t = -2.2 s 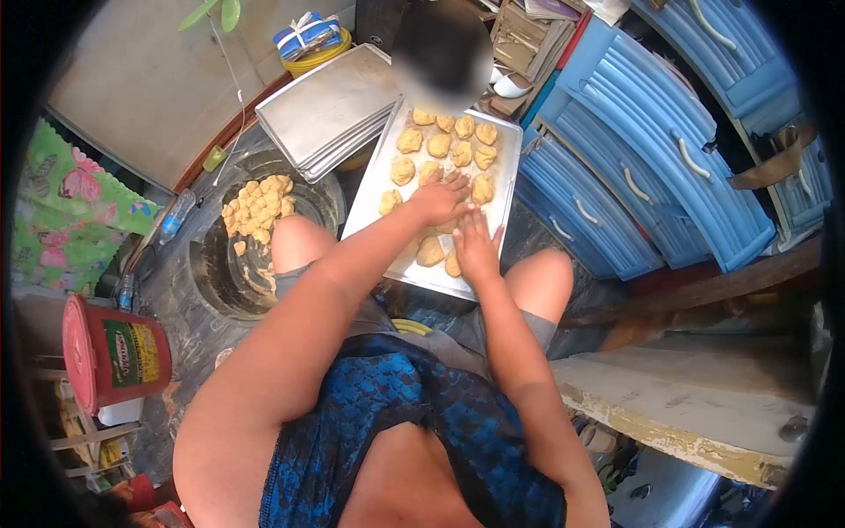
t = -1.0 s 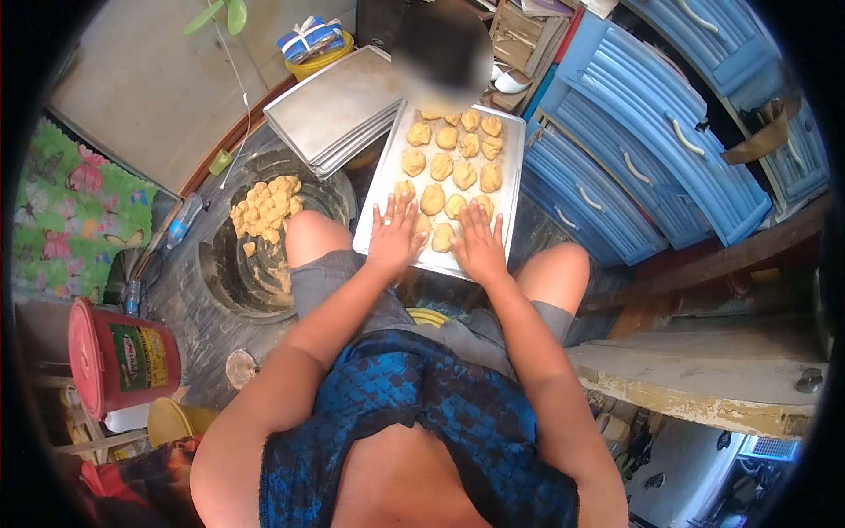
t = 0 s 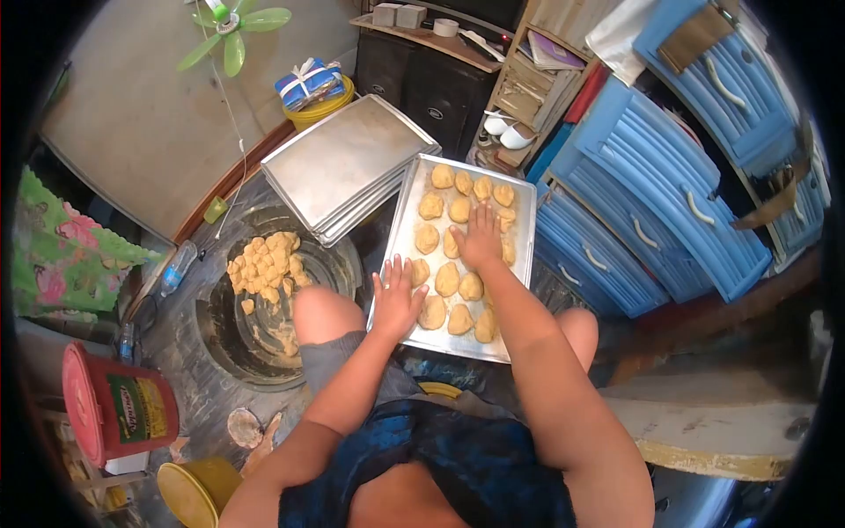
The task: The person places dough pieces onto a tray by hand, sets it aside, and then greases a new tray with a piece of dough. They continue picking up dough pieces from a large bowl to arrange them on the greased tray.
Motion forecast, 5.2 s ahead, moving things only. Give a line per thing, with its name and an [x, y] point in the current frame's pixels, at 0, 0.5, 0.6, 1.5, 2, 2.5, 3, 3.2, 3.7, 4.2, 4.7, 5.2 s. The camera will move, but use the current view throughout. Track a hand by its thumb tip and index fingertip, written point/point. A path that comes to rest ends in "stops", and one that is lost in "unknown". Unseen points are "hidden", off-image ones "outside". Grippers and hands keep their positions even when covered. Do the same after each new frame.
left hand: [425, 288]/[405, 261] [438, 297]/[423, 264] [438, 297]/[422, 263] [423, 300]/[408, 272] [381, 272]/[396, 282] [383, 276]/[396, 283] [379, 273]/[386, 276] [380, 274]/[385, 276] [381, 273]/[384, 274] [380, 274]/[384, 272] [412, 292]/[397, 260] unknown
right hand: [452, 227]/[474, 206] [436, 228]/[454, 202] [452, 237]/[468, 210] [495, 303]/[515, 276] [521, 285]/[511, 286] [519, 284]/[512, 287] [519, 285]/[513, 291] [519, 286]/[514, 292] [519, 286]/[518, 292] stops

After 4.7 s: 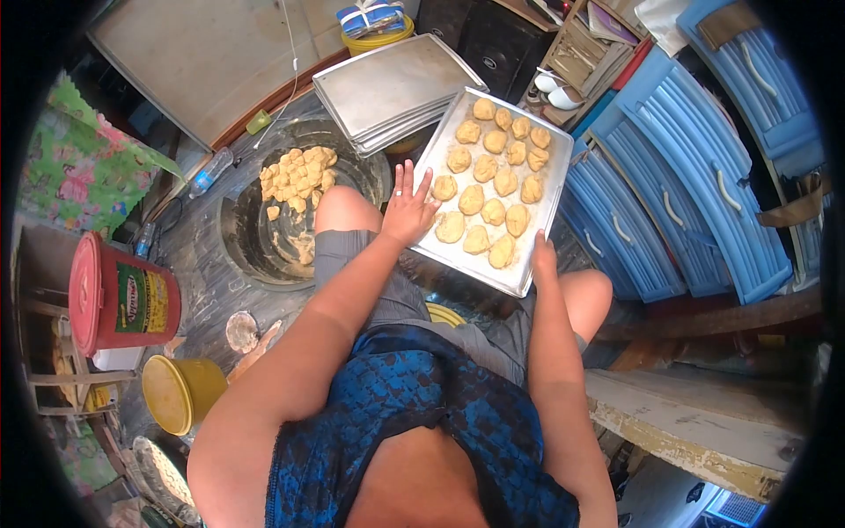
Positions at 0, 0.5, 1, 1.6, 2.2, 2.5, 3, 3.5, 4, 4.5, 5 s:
metal baking tray with rows of dough: [486, 187] [486, 188] [487, 188] [489, 188] [492, 169] stops
right hand: [541, 229]/[540, 239] [540, 230]/[542, 240] [540, 230]/[541, 238] [542, 229]/[541, 236] [455, 153]/[472, 136] [261, 187]/[262, 163] [262, 193]/[266, 179] [266, 193]/[267, 176] [265, 176]/[263, 159] [267, 176]/[266, 158] [269, 178]/[270, 162]

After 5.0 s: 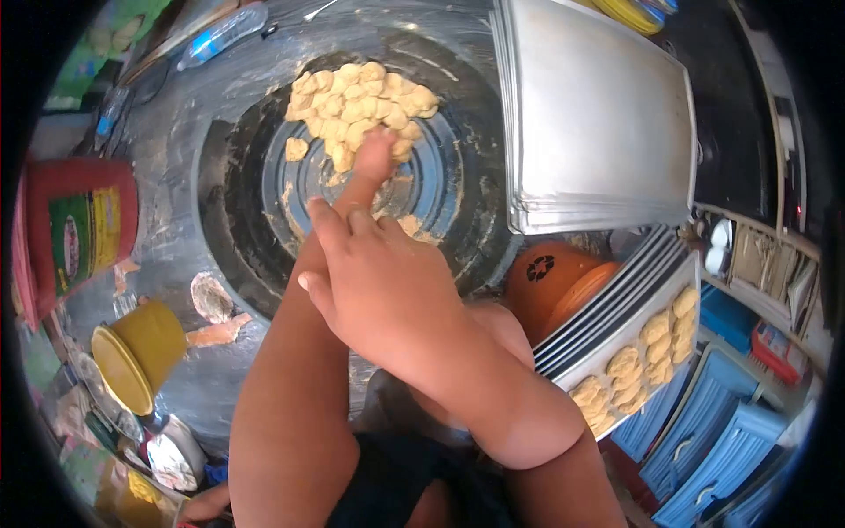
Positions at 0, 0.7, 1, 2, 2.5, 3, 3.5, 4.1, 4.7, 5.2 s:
metal baking tray: [601, 108] [601, 108] [601, 108] [601, 108] [633, 122] [612, 373] [608, 359] [627, 367] stops
left hand: [389, 155]/[396, 134] [456, 113]/[455, 107] [486, 132]/[485, 123] [508, 166]/[496, 180] [347, 191]/[436, 173] [563, 421]/[570, 395] [542, 377]/[553, 361] [477, 262]/[463, 215] [349, 229]/[319, 198] [362, 245]/[355, 212]
right hand: [321, 276]/[332, 206] [381, 183]/[448, 115] [513, 159]/[567, 157] [534, 184]/[517, 184] [671, 269]/[661, 234] [599, 467]/[604, 441] [584, 437]/[588, 429] [596, 388]/[680, 331] [346, 259]/[356, 228] [351, 246]/[366, 212]

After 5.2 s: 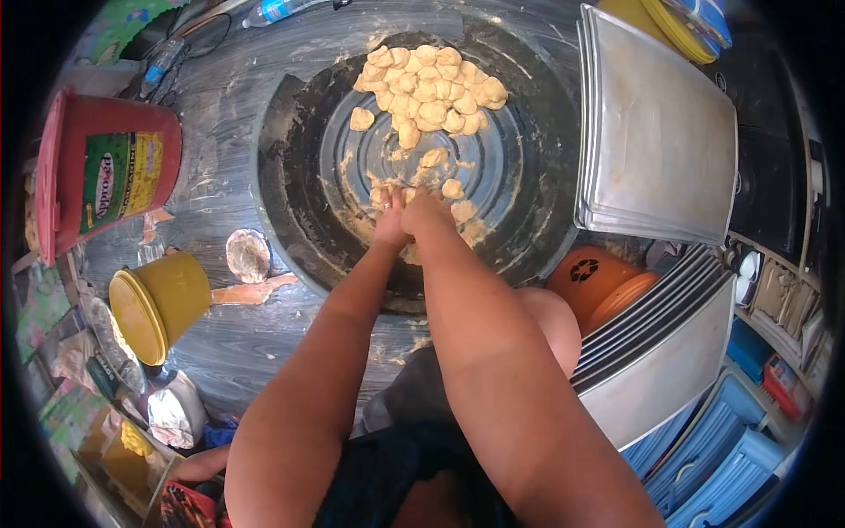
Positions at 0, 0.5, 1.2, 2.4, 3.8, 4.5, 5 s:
handful of dough pieces: [393, 197] [347, 176] [401, 233] [654, 395] stops
clump of dough pieces: hidden hidden hidden hidden [416, 101] [408, 98] [352, 133]
left hand: [415, 223]/[412, 190] [355, 191]/[334, 168] [418, 262]/[385, 200] [439, 157]/[428, 137] [438, 129]/[454, 83] [422, 113]/[435, 93] [361, 139]/[348, 123]
right hand: [412, 219]/[430, 189] [389, 151]/[425, 155] [388, 169]/[353, 181] [432, 169]/[458, 158] [448, 163]/[456, 153] [455, 156]/[458, 153] [439, 154]/[444, 150]

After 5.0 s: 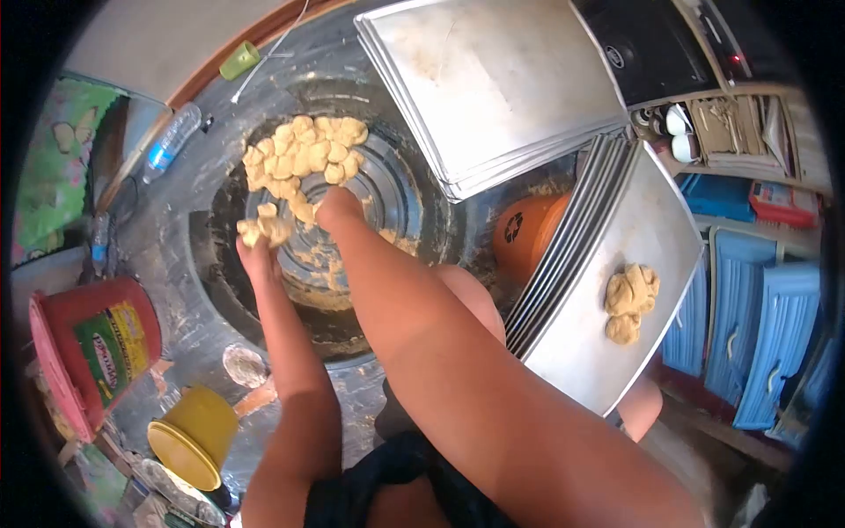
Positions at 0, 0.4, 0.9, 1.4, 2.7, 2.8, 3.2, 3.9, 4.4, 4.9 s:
clump of dough pieces: [264, 228] [288, 201] [598, 324] [575, 332] stops
dough piece: hidden hidden hidden hidden [652, 224] [662, 205] stops
dough piece: hidden hidden hidden hidden [685, 212] [681, 212] [668, 210] [674, 219] stops
dough piece: hidden hidden hidden hidden hidden hidden [636, 303] [638, 300] [681, 234] [680, 233]
dough piece: hidden hidden hidden hidden hidden hidden hidden [626, 289] [626, 289] [692, 254]
left hand: [266, 233]/[252, 225] [304, 265]/[256, 232] [593, 368]/[622, 353] [642, 348]/[658, 324] [630, 230]/[633, 216] [629, 232]/[633, 217] [630, 237]/[636, 218] [636, 246]/[644, 228] stops
right hand: [325, 211]/[329, 205] [299, 197]/[310, 163] [646, 346]/[668, 328] [655, 309]/[665, 285] [659, 218]/[659, 205] [670, 202]/[671, 190] [664, 217]/[669, 194] [641, 308]/[643, 287] [670, 252]/[678, 237] [687, 264]/[699, 251]

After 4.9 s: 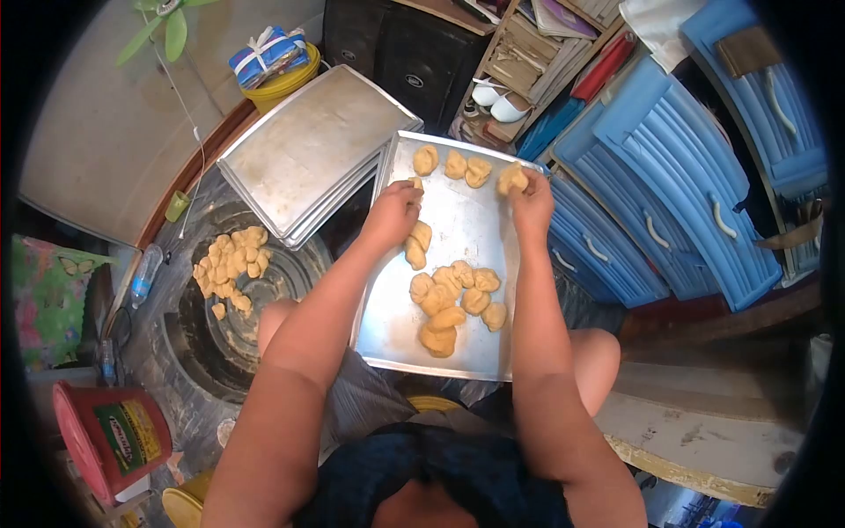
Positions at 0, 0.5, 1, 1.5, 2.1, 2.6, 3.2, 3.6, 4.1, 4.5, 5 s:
dough piece: [420, 235] [420, 235] [420, 235] [446, 208] [456, 200] [449, 194] stops
dough piece: [415, 253] [415, 253] [415, 253] [435, 227] [435, 213] [444, 219] [478, 201] stops
dough piece: [486, 280] [486, 280] [486, 280] [486, 280] [486, 280] [486, 280] [486, 280] [501, 261] [508, 203] [505, 210] [504, 216]
dough piece: hidden hidden hidden hidden hidden [422, 286] [422, 286] [422, 286] [422, 286] [422, 286] [410, 232]
pair of dough pieces: hidden hidden hidden hidden hidden hidden [456, 274] [456, 274] [456, 274] [456, 274] [451, 242]
left hand: [416, 209]/[419, 193] [418, 210]/[420, 194] [416, 205]/[419, 188] [415, 203]/[418, 189] [430, 212]/[427, 199] [441, 221]/[435, 217] [418, 211]/[422, 186] [441, 232]/[451, 201] [440, 232]/[449, 203] [440, 236]/[446, 209] [402, 236]/[402, 222]
right hand: [507, 190]/[514, 172] [473, 194]/[480, 163] [499, 192]/[508, 168] [448, 214]/[449, 202] [461, 204]/[461, 196] [446, 226]/[446, 209] [483, 205]/[485, 190] [495, 262]/[497, 244] [483, 202]/[496, 183] [481, 235]/[485, 205] [466, 233]/[467, 221]

